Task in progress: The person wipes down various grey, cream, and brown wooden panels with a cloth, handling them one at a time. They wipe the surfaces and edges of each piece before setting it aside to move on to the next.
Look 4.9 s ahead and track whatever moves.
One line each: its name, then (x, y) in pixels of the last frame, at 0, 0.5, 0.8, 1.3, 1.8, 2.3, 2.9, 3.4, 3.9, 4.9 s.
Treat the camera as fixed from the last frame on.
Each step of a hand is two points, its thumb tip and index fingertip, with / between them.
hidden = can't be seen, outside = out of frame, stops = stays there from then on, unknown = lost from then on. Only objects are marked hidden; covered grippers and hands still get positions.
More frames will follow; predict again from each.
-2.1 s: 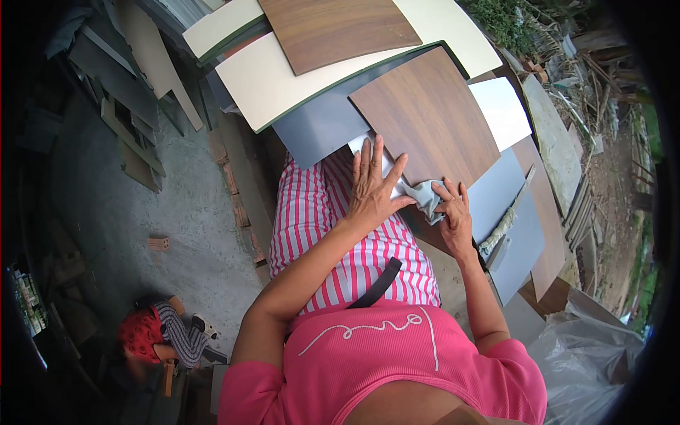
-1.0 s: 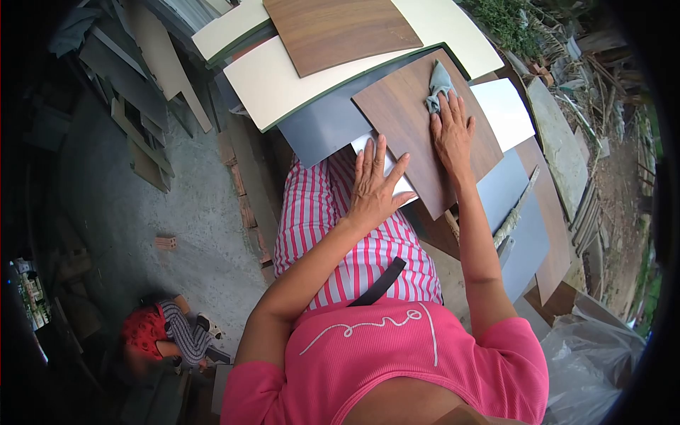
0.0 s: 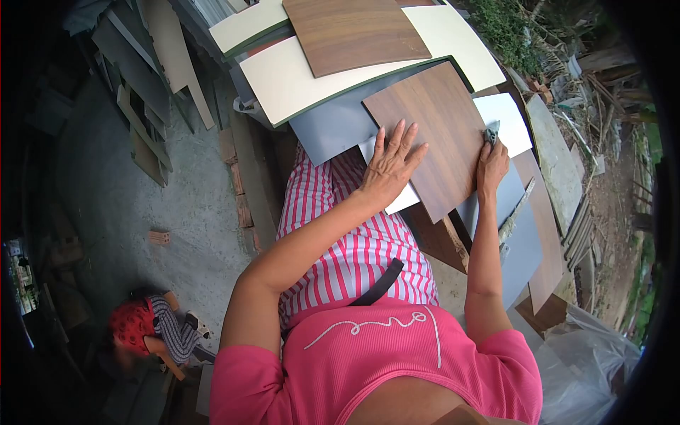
grey-blue cloth: (492, 133) (522, 176) (545, 176) (494, 145) (474, 116) (354, 115) (426, 108) (416, 133) (427, 100) (432, 119)
brown wood-grain panel: (432, 136) (457, 188) (490, 177) (427, 153) (412, 147) (422, 144) (415, 146) (417, 146) stops
left hand: (400, 165)/(424, 146) (415, 207)/(437, 190) (458, 183)/(460, 162) (374, 150)/(386, 156) (383, 161)/(391, 164) (383, 163)/(390, 166) (383, 163)/(389, 168) (382, 163)/(389, 167) (383, 162)/(390, 167) (390, 163)/(395, 165)
right hand: (488, 144)/(496, 136) (526, 182)/(518, 180) (552, 190)/(542, 178) (497, 146)/(493, 142) (477, 119)/(483, 115) (374, 128)/(363, 108) (438, 129)/(435, 128) (419, 119)/(421, 109) (433, 107)/(440, 89) (427, 132)/(443, 113)

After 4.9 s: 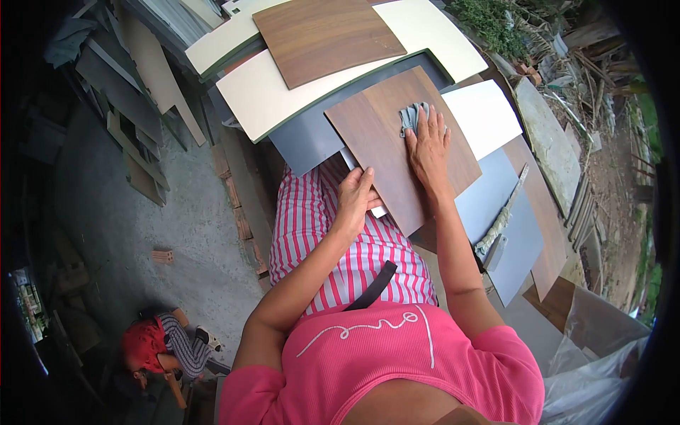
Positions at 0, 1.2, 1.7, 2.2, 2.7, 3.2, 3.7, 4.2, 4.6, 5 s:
grey-blue cloth: (412, 117) (404, 143) (385, 75) (389, 172) (412, 172) (407, 173) (433, 78) (400, 44) (431, 77) (483, 140)
brown wood-grain panel: (402, 147) (403, 146) (403, 144) (405, 146) (408, 138) (414, 128) (382, 84) stops
brown wood-grain panel: (327, 37) (327, 37) (327, 37) (327, 37) (327, 37) (327, 37) (325, 30) (327, 34) (348, 75) (411, 134)
left hand: (372, 167)/(378, 168) (370, 167)/(373, 179) (370, 167)/(367, 183) (364, 165)/(377, 170) (377, 153)/(382, 159) (375, 154)/(367, 153) (261, 34)/(247, 39) (274, 22)/(264, 33) (289, 58)/(301, 61) (366, 140)/(374, 147)
right hand: (408, 131)/(423, 109) (406, 161)/(412, 136) (383, 87)/(395, 68) (400, 188)/(390, 162) (406, 189)/(424, 158) (402, 194)/(414, 160) (437, 73)/(431, 72) (399, 40)/(403, 38) (431, 70)/(424, 73) (484, 140)/(487, 135)

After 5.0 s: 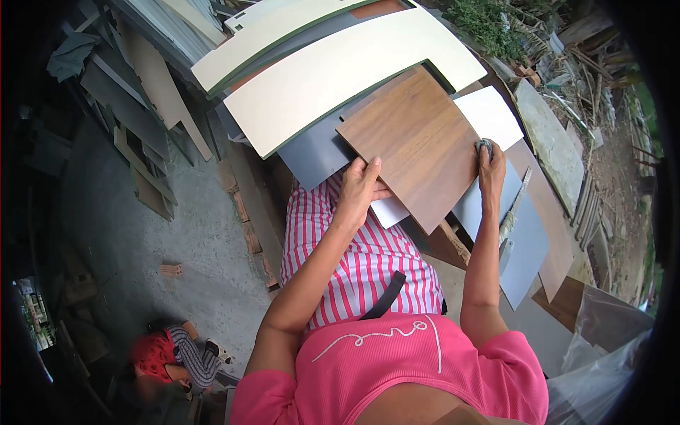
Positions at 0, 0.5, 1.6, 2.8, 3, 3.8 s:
grey-blue cloth: (484, 148) (483, 137) (387, 109) (456, 123) (410, 179) (405, 206)
brown wood-grain panel: (414, 145) (415, 140) (428, 141) (417, 142) stops
left hand: (371, 154)/(379, 160) (378, 152)/(380, 166) (388, 166)/(389, 176) (391, 168)/(393, 170) stops
right hand: (485, 147)/(488, 142) (486, 136)/(489, 130) (390, 111)/(392, 100) (453, 133)/(462, 117) (407, 196)/(407, 169) (406, 227)/(396, 205)

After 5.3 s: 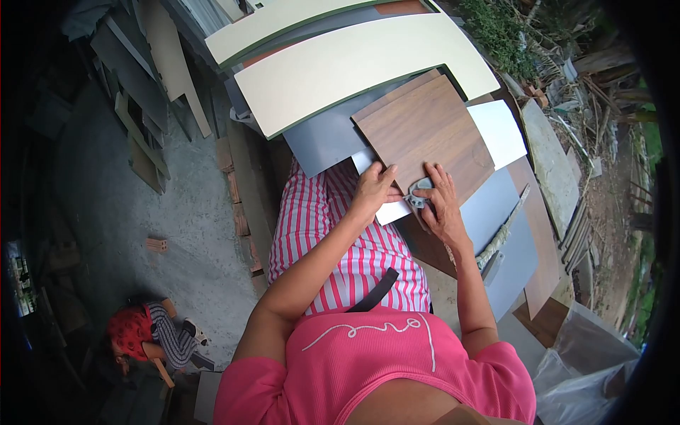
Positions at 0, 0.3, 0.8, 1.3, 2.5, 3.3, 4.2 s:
grey-blue cloth: (419, 193) (396, 129) (458, 127) (491, 163) (513, 180) (509, 164) (462, 213)
brown wood-grain panel: (427, 147) (428, 146) (425, 145) (428, 147) (443, 166) (417, 174) (427, 154)
left hand: (394, 165)/(395, 168) (395, 165)/(396, 166) (391, 175)/(386, 173) (399, 192)/(425, 159) (418, 206)/(436, 181) (343, 150)/(366, 153) (369, 167)/(379, 170)
right hand: (429, 205)/(420, 192) (404, 143)/(395, 129) (459, 138)/(467, 123) (493, 167)/(500, 158) (518, 177)/(514, 168) (521, 151)/(515, 138) (474, 186)/(458, 197)

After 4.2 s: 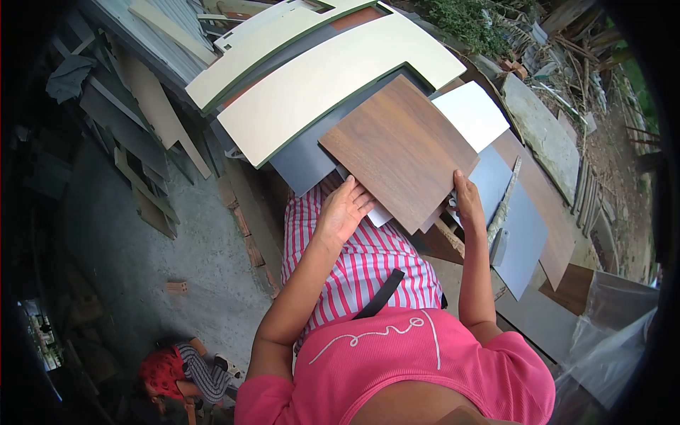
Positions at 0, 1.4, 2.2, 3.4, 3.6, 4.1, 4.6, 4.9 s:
grey-blue cloth: (453, 200) (418, 102) (376, 140) (385, 100) (335, 121) (346, 151) (399, 188) (424, 211)
brown wood-grain panel: (402, 151) (393, 151) (385, 159) (381, 159) (386, 157) (387, 159) (400, 171) (399, 177)
left hand: (349, 175)/(363, 177) (358, 164)/(362, 173) stops
right hand: (458, 171)/(446, 185) (417, 106)/(421, 89) (378, 153)/(376, 130) (381, 111)/(386, 92) (339, 136)/(331, 119) (365, 155)/(341, 147) (405, 199)/(391, 183) (418, 230)/(417, 209)

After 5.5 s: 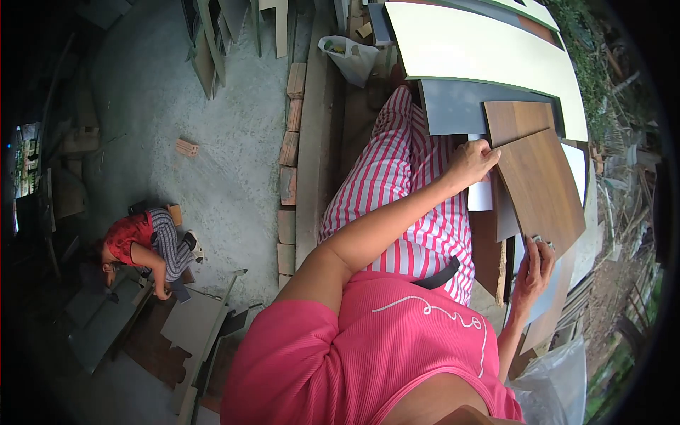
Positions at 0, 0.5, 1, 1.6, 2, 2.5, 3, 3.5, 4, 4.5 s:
grey-blue cloth: (537, 240) (632, 256) (604, 150) (457, 153) (534, 138) (537, 176) (539, 214) (413, 247) (502, 145) (510, 105)
brown wood-grain panel: (540, 191) (563, 211) (516, 168) (470, 99) (463, 103) (449, 98) (460, 96) (407, 46) (460, 77) (482, 98)
left hand: (500, 153)/(488, 161) (518, 170)/(496, 125) (481, 137)/(490, 148) (421, 100)/(428, 101) (408, 95)/(409, 84) (345, 88)/(367, 74) (348, 58)/(317, 48) (301, 106)/(356, 56) (375, 99)/(401, 60) (413, 96)/(425, 70)
right hand: (530, 256)/(532, 241) (632, 261)/(637, 249) (609, 150)/(611, 135) (449, 168)/(457, 132) (535, 146)/(542, 129) (562, 171)/(543, 144) (521, 198)/(520, 180) (419, 219)/(405, 190) (486, 146)/(517, 93) (499, 102)/(521, 64)

